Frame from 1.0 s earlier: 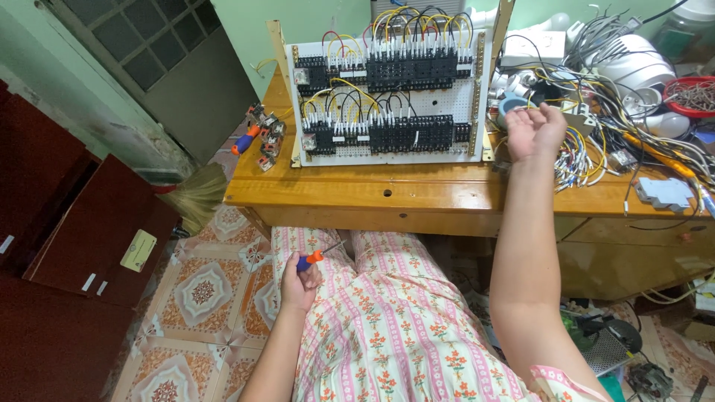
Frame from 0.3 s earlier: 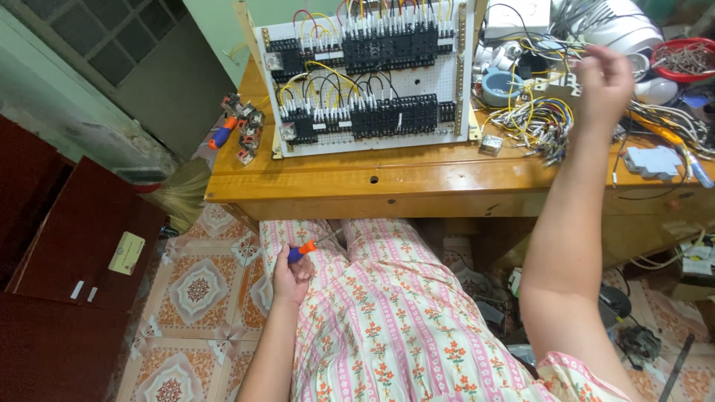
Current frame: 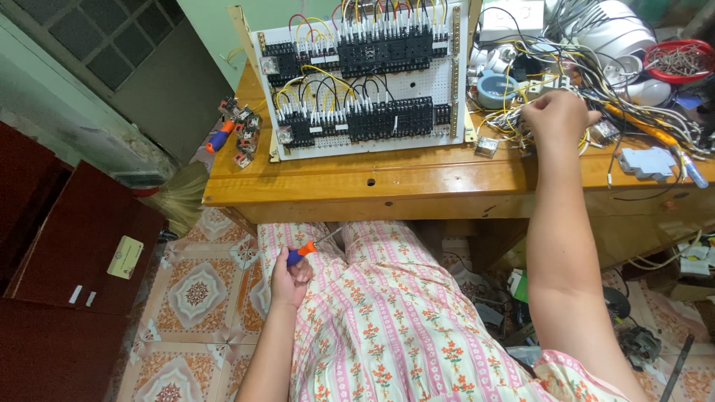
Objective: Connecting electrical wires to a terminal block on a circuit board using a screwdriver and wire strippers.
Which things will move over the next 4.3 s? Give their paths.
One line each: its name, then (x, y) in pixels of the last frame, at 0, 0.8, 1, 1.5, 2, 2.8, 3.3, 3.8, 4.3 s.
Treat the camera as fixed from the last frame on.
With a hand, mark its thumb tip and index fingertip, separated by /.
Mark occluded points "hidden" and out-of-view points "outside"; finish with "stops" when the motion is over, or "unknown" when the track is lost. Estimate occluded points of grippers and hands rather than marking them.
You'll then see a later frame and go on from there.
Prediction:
blue and orange screwdriver: (308, 248) (308, 247) (309, 247) (311, 247) (311, 232) (347, 125) hidden hidden hidden
short black wire with white ferrules: hidden hidden (524, 142) (613, 41) (500, 51) (389, 97) (376, 91) stops
left hand: (284, 247)/(297, 250) (286, 246)/(298, 249) (286, 246)/(298, 248) (287, 246)/(298, 248) (288, 236)/(288, 229) (347, 136)/(338, 125) (373, 149)/(376, 136) (384, 134)/(369, 116) (377, 136)/(372, 112)
right hand: (525, 98)/(533, 111) (522, 116)/(527, 112) (513, 145)/(518, 140) (612, 23)/(612, 26) (501, 54)/(503, 44) (374, 97)/(385, 102) (366, 99)/(375, 103) (364, 96)/(372, 102) (369, 95)/(373, 92)

